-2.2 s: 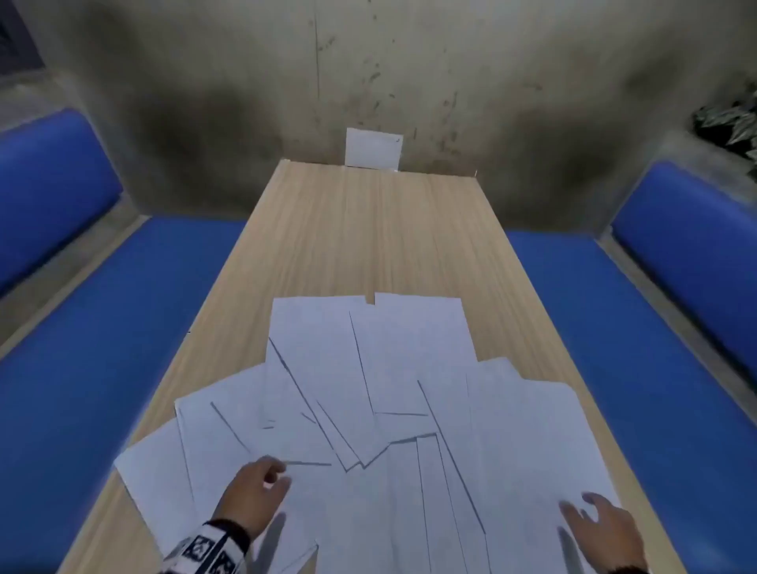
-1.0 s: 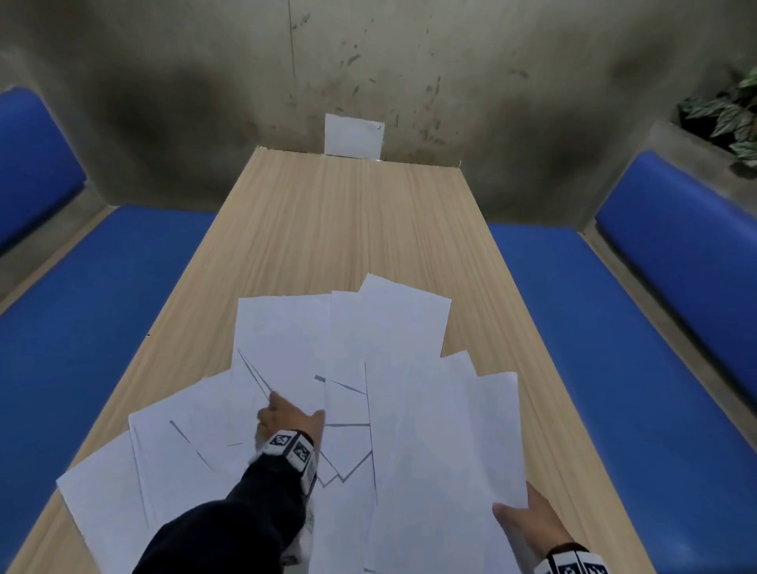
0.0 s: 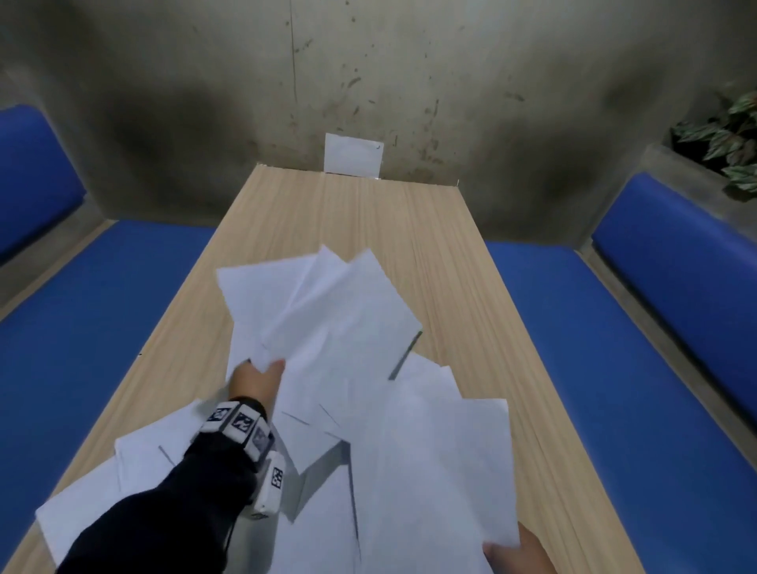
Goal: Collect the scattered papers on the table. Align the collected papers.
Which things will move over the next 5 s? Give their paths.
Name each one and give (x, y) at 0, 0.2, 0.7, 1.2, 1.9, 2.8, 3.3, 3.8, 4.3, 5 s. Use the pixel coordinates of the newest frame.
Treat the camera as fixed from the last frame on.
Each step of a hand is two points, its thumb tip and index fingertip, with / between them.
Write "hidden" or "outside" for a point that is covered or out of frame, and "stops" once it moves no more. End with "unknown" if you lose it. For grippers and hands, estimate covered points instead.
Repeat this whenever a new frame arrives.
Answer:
white paper sheets: (367, 402) (341, 366) (392, 489) (404, 458) (366, 464) (327, 443) (355, 421) (366, 364) (319, 403) (401, 374)
left hand: (281, 360)/(271, 359) (232, 349)/(225, 353) (323, 509)/(317, 496) (336, 475)/(298, 432) (314, 489)/(317, 437) (253, 446)/(236, 414) (306, 455)/(302, 444) (298, 419)/(292, 383) (274, 486)/(282, 414) (242, 412)/(218, 395)
right hand: (469, 557)/(477, 517) (459, 538)/(468, 510) (446, 483)/(440, 476) (439, 522)/(450, 491) (421, 502)/(421, 440) (399, 454)/(414, 462) (373, 471)/(379, 459) (423, 458)/(408, 412) (382, 490)/(385, 466) (434, 451)/(432, 440)

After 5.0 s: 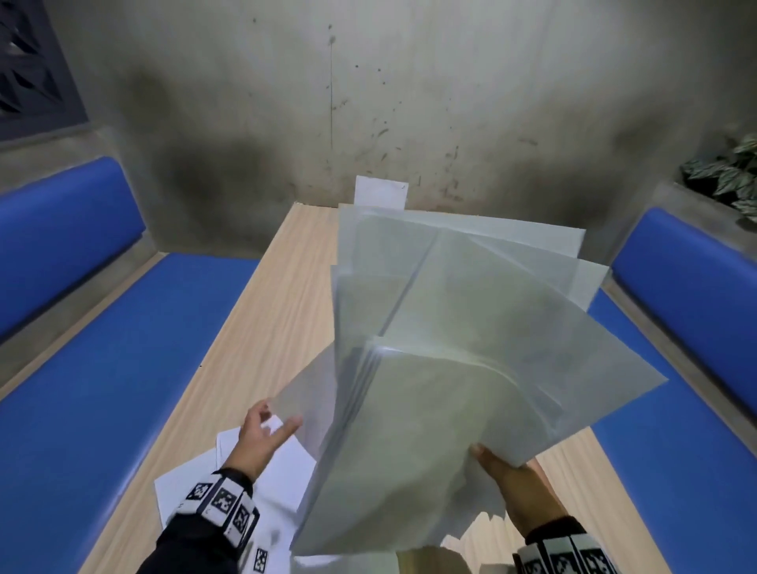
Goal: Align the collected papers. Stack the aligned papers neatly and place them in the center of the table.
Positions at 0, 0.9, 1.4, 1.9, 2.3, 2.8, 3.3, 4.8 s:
white paper sheets: (438, 379) (425, 371) (411, 368) (382, 435) (375, 429) (354, 504) (340, 517) (382, 427)
left hand: (301, 409)/(276, 398) (363, 453)/(360, 409) (354, 414)/(352, 391) (341, 438)/(335, 399) (316, 441)/(315, 425) (201, 522)/(154, 546) (265, 477)/(233, 488) (331, 421)/(308, 387)
right hand: (468, 449)/(466, 441) (475, 418)/(470, 411) (442, 433)/(446, 411) (426, 428)/(432, 400) (420, 458)/(417, 428) (412, 500)/(409, 481) (403, 509)/(398, 508) (427, 436)/(439, 406)

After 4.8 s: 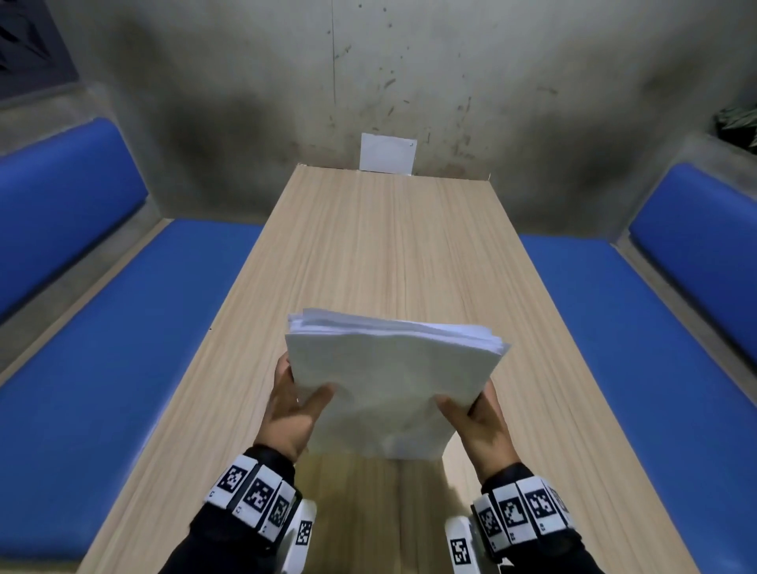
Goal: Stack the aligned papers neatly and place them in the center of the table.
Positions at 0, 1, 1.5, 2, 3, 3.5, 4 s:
white paper sheets: (390, 385) (382, 386) (382, 386) (385, 409) (399, 377) (392, 382) (393, 382)
left hand: (339, 378)/(316, 347) (309, 331)/(303, 316) (294, 372)/(287, 359) (303, 406)/(286, 388) (366, 338)/(383, 330) (337, 361)/(333, 336) (348, 391)/(338, 364)
right hand: (435, 394)/(447, 364) (477, 386)/(518, 339) (461, 389)/(465, 373) (458, 422)/(468, 395) (464, 355)/(464, 340) (454, 380)/(457, 347) (441, 406)/(444, 367)

